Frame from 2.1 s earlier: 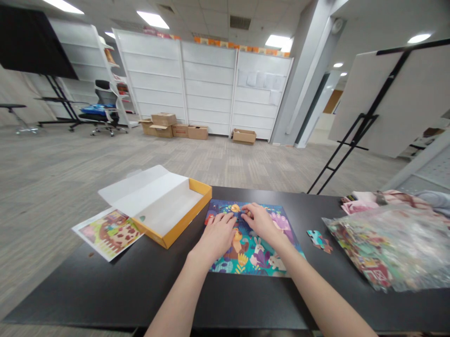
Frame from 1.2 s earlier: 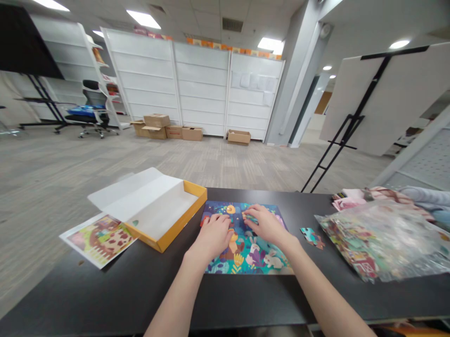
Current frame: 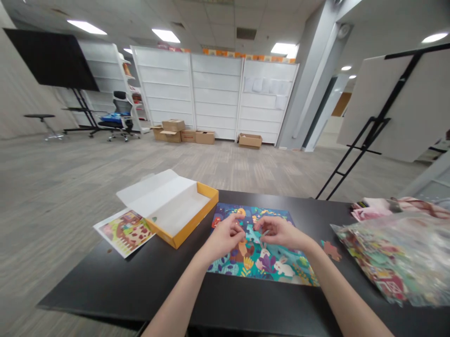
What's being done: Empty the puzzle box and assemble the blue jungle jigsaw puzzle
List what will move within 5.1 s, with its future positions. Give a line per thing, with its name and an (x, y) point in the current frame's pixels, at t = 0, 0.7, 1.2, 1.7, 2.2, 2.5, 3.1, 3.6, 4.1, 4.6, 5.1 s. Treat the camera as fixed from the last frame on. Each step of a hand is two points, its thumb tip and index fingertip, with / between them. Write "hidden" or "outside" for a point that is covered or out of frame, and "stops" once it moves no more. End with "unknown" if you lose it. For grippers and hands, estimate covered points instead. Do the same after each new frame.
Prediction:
teal jigsaw piece: (252, 231) (251, 230) (269, 218) (264, 228) (263, 228) (268, 229) hidden hidden hidden hidden hidden
brown jigsaw piece: (331, 250) (331, 250) (331, 250) (331, 250) (331, 250) (331, 250) (332, 248) (261, 225) (230, 225) (231, 232) (239, 236)
left hand: (245, 234)/(246, 221) (249, 239)/(249, 224) (244, 231)/(249, 224) (243, 234)/(246, 230) (243, 234)/(244, 231) (241, 233)/(243, 230) (240, 226)/(244, 224) (216, 229)/(221, 226) (218, 234)/(221, 229) (224, 240)/(226, 235) (237, 267)/(230, 232)
right hand: (259, 240)/(257, 233) (257, 233)/(250, 225) (272, 219)/(269, 214) (265, 230)/(267, 226) (268, 233)/(267, 230) (277, 227)/(274, 226) (331, 256)/(328, 248) (264, 224)/(263, 218) (234, 227)/(229, 222) (237, 228)/(234, 229) (237, 235)/(237, 230)

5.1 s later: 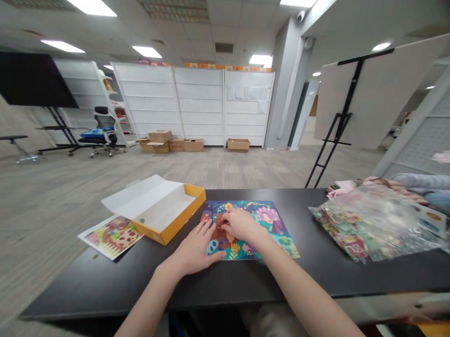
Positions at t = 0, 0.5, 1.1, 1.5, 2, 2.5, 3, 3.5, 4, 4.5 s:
clear plastic puzzle bag: (362, 225) (362, 225) (363, 222) (318, 207) (222, 190) (229, 210) (239, 224) (242, 224) (236, 223) (223, 215)
red barn jigsaw piece: (356, 249) hidden hidden hidden (217, 223) (214, 235) (222, 246) (227, 246) (220, 245) (208, 242)
handful of colorful jigsaw pieces: hidden hidden hidden hidden hidden hidden hidden hidden (239, 202) (259, 189)
left hand: (224, 254)/(217, 226) (238, 249)/(225, 223) (241, 250)/(228, 224) (260, 246)/(261, 242) (197, 201)/(214, 194) (208, 206)/(205, 199) (223, 214)/(221, 206) (224, 214)/(222, 210) (218, 215)/(217, 210) (202, 210)/(208, 208)
right hand: (223, 227)/(224, 223) (323, 229)/(321, 219) (386, 224)/(386, 225) (323, 204)/(317, 192) (239, 209)/(236, 196) (236, 200)/(235, 202) (228, 213)/(225, 214) (234, 203)/(232, 208) (236, 201)/(236, 206) (259, 187)/(259, 186)

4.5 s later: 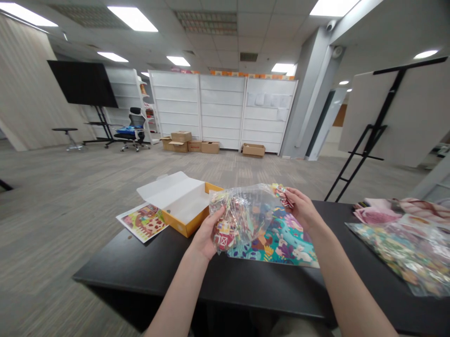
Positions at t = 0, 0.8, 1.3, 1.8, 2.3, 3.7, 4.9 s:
clear plastic puzzle bag: (243, 216) (233, 224) (231, 229) (231, 227) (211, 212) (237, 221) (260, 233)
red barn jigsaw piece: (224, 241) (213, 246) (209, 251) (210, 251) (199, 240) (220, 245) (236, 255)
handful of colorful jigsaw pieces: (282, 195) (280, 220) (278, 220) (276, 221) (276, 221) hidden hidden
handful of colorful jigsaw pieces: hidden hidden hidden (246, 227) (280, 204) hidden hidden
left hand: (226, 208)/(231, 207) (219, 214)/(220, 209) (221, 220)/(217, 213) (223, 220)/(218, 212) (198, 205)/(202, 203) (222, 205)/(230, 206) (244, 218)/(244, 213)
right hand: (283, 193)/(282, 192) (280, 210)/(280, 211) (248, 228)/(244, 218) (241, 236)/(246, 230) (279, 204)/(281, 205) (261, 240)/(259, 240) (256, 214)/(251, 212)

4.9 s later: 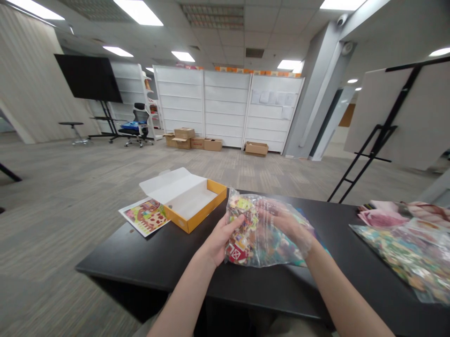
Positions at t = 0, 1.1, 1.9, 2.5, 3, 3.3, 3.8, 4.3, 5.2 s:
clear plastic puzzle bag: (262, 231) (270, 225) (218, 195) (245, 214) (254, 222) (257, 224) (257, 224) (260, 224) (235, 201)
red barn jigsaw piece: (236, 253) (242, 250) (206, 233) (226, 243) (231, 247) (233, 249) (232, 250) (235, 250) (216, 235)
handful of yellow-green jigsaw pieces: hidden (266, 202) (256, 217) hidden hidden hidden hidden hidden hidden
left hand: (245, 216)/(245, 210) (257, 219)/(251, 210) (204, 200)/(208, 198) (236, 211)/(232, 204) (245, 215)/(239, 210) (241, 211)/(240, 211) (242, 213)/(239, 215) (243, 211)/(243, 208) (210, 200)/(219, 199)
right hand: (257, 212)/(252, 210) (268, 203)/(260, 200) (255, 215)/(258, 213) (262, 211)/(259, 212) (254, 220)/(251, 226) (248, 230)/(251, 226) (251, 224)/(250, 219) (252, 220)/(250, 216) (284, 236)/(282, 227)

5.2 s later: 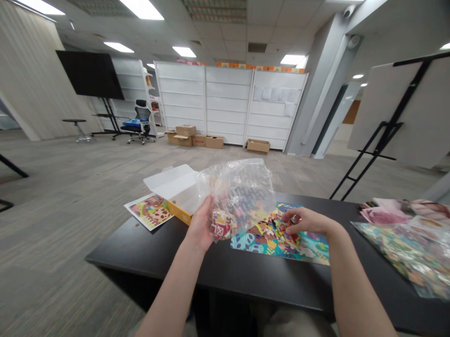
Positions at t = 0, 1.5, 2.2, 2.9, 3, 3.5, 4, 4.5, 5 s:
clear plastic puzzle bag: (238, 198) (243, 199) (233, 184) (261, 179) (261, 181) (326, 211) (403, 247) stops
red barn jigsaw piece: (219, 229) (274, 194) (271, 217) (272, 217) (272, 217) (273, 217) (273, 217) (273, 217) (276, 218)
right hand: (286, 232)/(284, 223) (277, 196)/(273, 193) (270, 212)/(272, 209) (283, 190)/(285, 198) (286, 189)/(287, 196) unknown

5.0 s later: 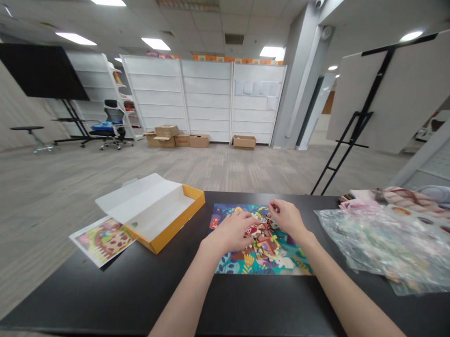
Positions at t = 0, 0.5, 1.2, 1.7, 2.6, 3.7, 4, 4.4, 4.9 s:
red barn jigsaw piece: (253, 229) (250, 231) (245, 228) (245, 278) (247, 266) (237, 267) (230, 268) stops
left hand: (251, 239)/(260, 225) (247, 239)/(257, 228) (241, 237)/(249, 225) (237, 273)/(250, 263) (243, 273)/(255, 256) (242, 283)/(246, 256) (236, 285)/(239, 259) (240, 295)/(239, 261) (233, 282)/(236, 261)
right hand: (269, 206)/(269, 211) (268, 205)/(268, 211) (266, 207)/(266, 212) (265, 208)/(265, 212) (260, 212)/(261, 215) (257, 220)/(260, 212) (259, 217)/(260, 214) stops

